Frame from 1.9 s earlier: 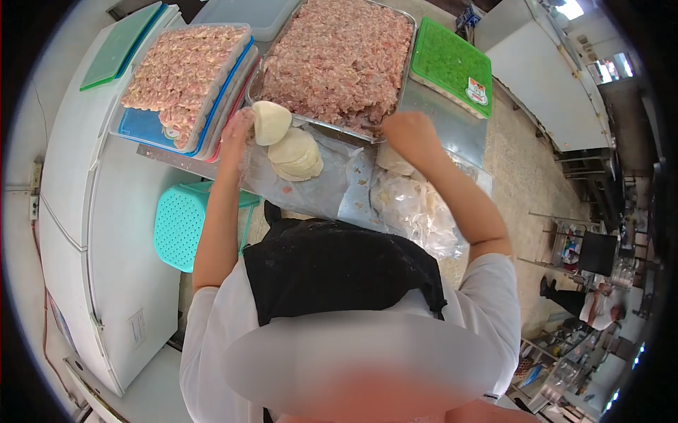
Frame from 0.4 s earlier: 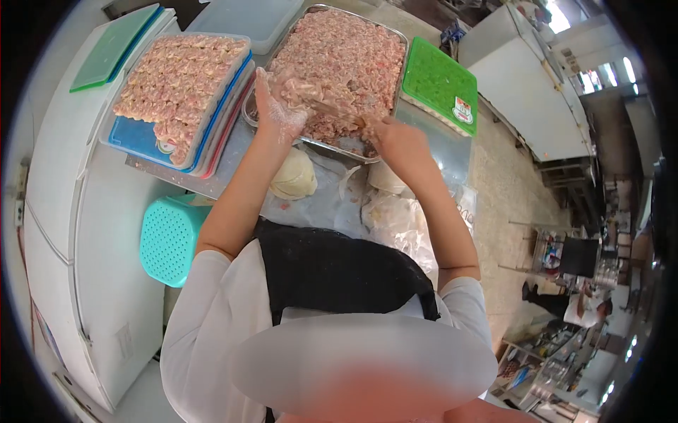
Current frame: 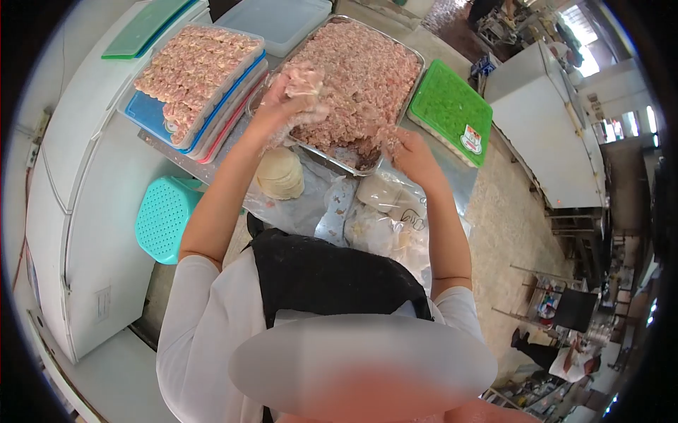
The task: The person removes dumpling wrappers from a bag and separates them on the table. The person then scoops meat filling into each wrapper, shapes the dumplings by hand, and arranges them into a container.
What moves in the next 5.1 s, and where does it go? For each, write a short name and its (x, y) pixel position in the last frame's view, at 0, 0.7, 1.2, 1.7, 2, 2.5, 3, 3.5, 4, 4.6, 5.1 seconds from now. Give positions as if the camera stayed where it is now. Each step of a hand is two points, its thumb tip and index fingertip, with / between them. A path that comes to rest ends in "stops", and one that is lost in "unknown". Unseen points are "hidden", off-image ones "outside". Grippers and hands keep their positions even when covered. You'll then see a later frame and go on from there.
wooden filling spatula: (358, 123) (333, 116) (318, 134) (203, 127) (248, 144) (267, 154) (339, 124) (351, 129) (317, 142) (324, 113) (328, 105)
round dumpling wrapper: (303, 84) (300, 102) (283, 118) (182, 115) (150, 109) (178, 112) (178, 109) (172, 113) stops
round dumpling wrapper: hidden hidden hidden hidden hidden hidden hidden (275, 166) (272, 162) (291, 81) (299, 86)
left hand: (313, 98)/(312, 72) (317, 115)/(314, 98) (288, 140)/(296, 108) (180, 139)/(188, 104) (144, 126)/(148, 98) (167, 130)/(180, 95) (166, 120)/(176, 91) (223, 136)/(224, 119) (269, 157)/(270, 152) (268, 57)/(302, 63) (291, 66)/(310, 70)
right hand: (384, 136)/(378, 137) (363, 139)/(359, 122) (352, 160)/(342, 143) (233, 150)/(236, 132) (257, 160)/(260, 145) (275, 182)/(281, 168) (362, 137)/(367, 139) (370, 136)/(373, 137) (338, 144)/(342, 145) (331, 125)/(332, 125) (343, 139)/(345, 121)

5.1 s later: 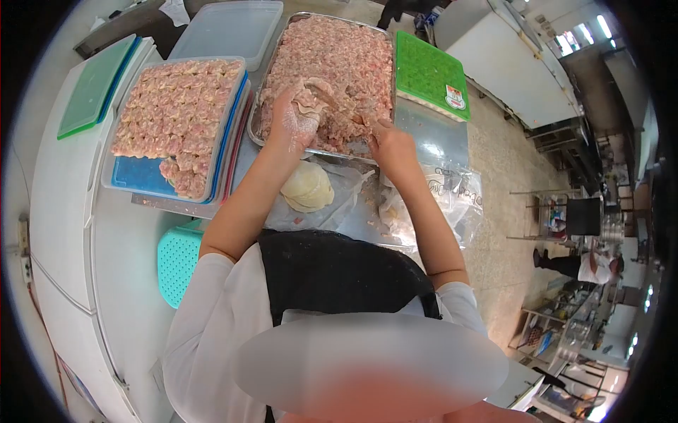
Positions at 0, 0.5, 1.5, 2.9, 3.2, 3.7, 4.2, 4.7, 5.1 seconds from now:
wooden filling spatula: (343, 110) (348, 127) (359, 122) (220, 171) (162, 193) (176, 179) (249, 150) (185, 165) (214, 167)
round dumpling wrapper: (311, 99) (314, 118) (337, 121) (107, 191) (116, 196) (136, 182) (135, 173) (113, 183) (113, 183)
left hand: (291, 80)/(310, 79) (279, 91)/(305, 88) (342, 127)/(338, 113) (132, 186)/(120, 155) (138, 187)/(126, 151) (152, 183)/(153, 143) (152, 179)/(151, 143) (148, 185)/(146, 148) (137, 167)/(140, 132)
right hand: (368, 139)/(365, 121) (380, 144)/(373, 134) (396, 131)/(389, 118) (270, 178)/(281, 175) (186, 184)/(194, 180) (208, 168)/(218, 167) (296, 160)/(304, 154) (225, 168)/(207, 157) (246, 186)/(231, 166)

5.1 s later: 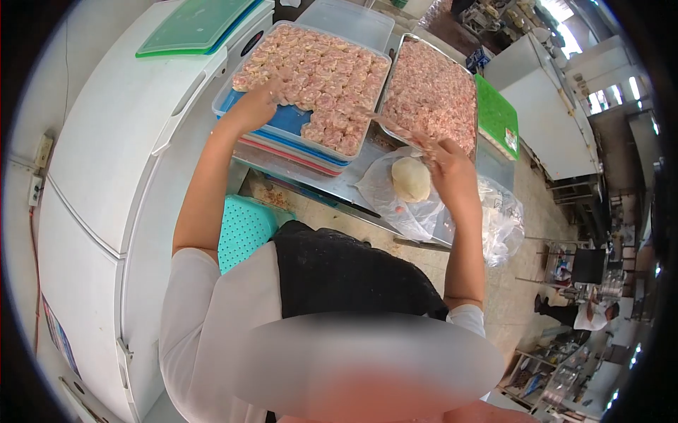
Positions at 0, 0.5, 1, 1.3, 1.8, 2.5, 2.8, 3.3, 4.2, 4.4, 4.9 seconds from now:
wooden filling spatula: (402, 132) (471, 164) (465, 162) (451, 161) (446, 158) (458, 131) (468, 123) (492, 153) (480, 146) (488, 144) (484, 154)
round dumpling wrapper: hidden (416, 177) (422, 180) (422, 174) (385, 161) (414, 109) (427, 107) (454, 125) (457, 130) (446, 130) (429, 122)
left hand: (271, 107)/(289, 75) (292, 107)/(296, 88) (419, 175)/(418, 166) (421, 179)/(418, 171) (391, 153)/(388, 151) (404, 82)/(420, 90) (426, 77)/(439, 90) (473, 138)/(468, 109) (477, 139)/(483, 118) (468, 147)/(466, 133) (458, 147)/(450, 126)
right hand: (429, 155)/(420, 136) (492, 173)/(496, 179) (477, 167)/(478, 169) (460, 168)/(461, 171) (461, 164)/(459, 166) (474, 158)/(472, 142) (491, 158)/(487, 145) (503, 167)/(495, 162) (493, 161)/(488, 153) (501, 161)/(497, 148) (503, 167)/(497, 157)

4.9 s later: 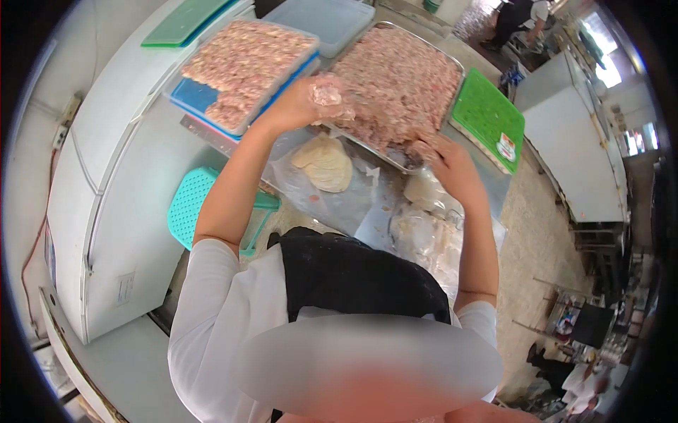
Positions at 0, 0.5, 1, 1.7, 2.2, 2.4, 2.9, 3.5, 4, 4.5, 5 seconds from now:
wooden filling spatula: (390, 130) (389, 173) (349, 190) (401, 147) (397, 152) (422, 154) (408, 151) (418, 147) (389, 152) (387, 150) (403, 147)
round dumpling wrapper: (326, 95) (217, 91) stops
round dumpling wrapper: hidden hidden hidden hidden hidden hidden hidden hidden (328, 154) (316, 143) (307, 149)
left hand: (340, 117)/(338, 95) (205, 100)/(204, 70) (206, 106)/(212, 86) (318, 200)/(320, 194) (352, 115)/(357, 111) (358, 141)/(364, 139) (361, 161)/(363, 159) (372, 143)/(379, 138) (320, 151)/(316, 146) (324, 165)/(327, 152) (298, 139)/(302, 136)
right hand: (421, 149)/(416, 136) (387, 199)/(386, 191) (344, 226)/(348, 215) (415, 152)/(421, 155) (415, 161)/(418, 163) (435, 160)/(437, 162) (425, 162)/(426, 167) (434, 155)/(437, 161) (403, 161)/(404, 163) (405, 161)/(408, 164) (414, 158)/(419, 162)

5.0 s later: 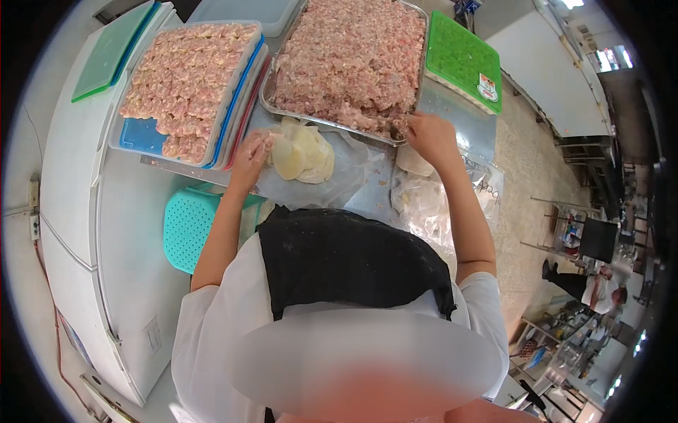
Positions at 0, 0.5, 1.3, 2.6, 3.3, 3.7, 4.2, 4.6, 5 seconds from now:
wooden filling spatula: (388, 121) (392, 105) (373, 100) (375, 119) (418, 104) (397, 101) (405, 106) (409, 88) (406, 98)
round dumpling wrapper: (284, 150) (320, 119) (319, 87) (335, 98) (349, 83) (345, 86) (352, 91) (304, 81) (151, 136)
left hand: (271, 143)/(274, 137) (316, 105)/(320, 99) (290, 53)/(327, 54) (351, 116)/(359, 85) (378, 104)/(371, 65) (373, 103)/(367, 81) (379, 108)/(379, 83) (334, 102)/(327, 74) (148, 146)/(135, 119)
right hand: (403, 131)/(408, 132) (399, 118)/(395, 116) (417, 129)/(403, 106) (404, 140)/(396, 128) (446, 121)/(438, 112) (427, 120)/(421, 113) (437, 127)/(430, 117) (436, 120)/(430, 109) (423, 126)/(416, 120)

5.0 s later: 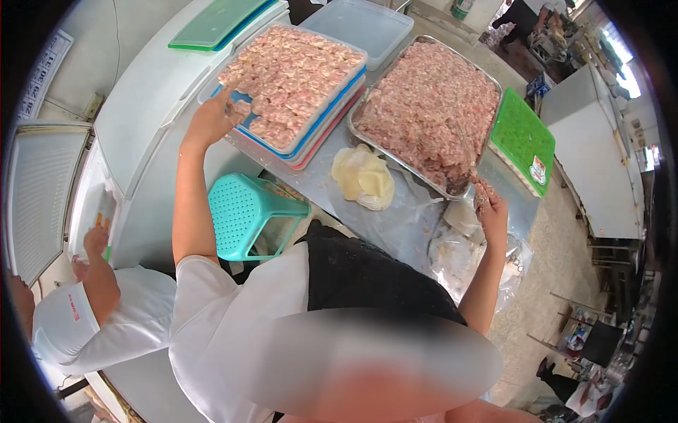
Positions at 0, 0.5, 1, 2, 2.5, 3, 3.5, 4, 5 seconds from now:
wooden filling spatula: (469, 159) (440, 164) (461, 147) (425, 169) (465, 155) (464, 154) (450, 157) (469, 158) (462, 164)
round dumpling wrapper: (239, 110) (251, 114) (269, 115) (251, 119) stops
round dumpling wrapper: hidden hidden hidden (389, 155) (419, 114) (441, 123) (415, 127) (441, 133) (432, 139)
left hand: (241, 115)/(237, 87) (241, 116)/(254, 84) (289, 109)/(292, 78) (379, 150)/(384, 147) (406, 100)/(415, 103) (425, 88)/(450, 108) (399, 88)/(425, 101) (449, 146)/(452, 108) (443, 149)/(447, 130)
right hand: (478, 186)/(473, 180) (441, 180)/(441, 174) (472, 184)/(469, 182) (438, 177)/(442, 180) (469, 167)/(457, 168) (459, 176)/(455, 167) (466, 187)/(466, 168) (486, 186)/(478, 178) (488, 188)/(483, 180)

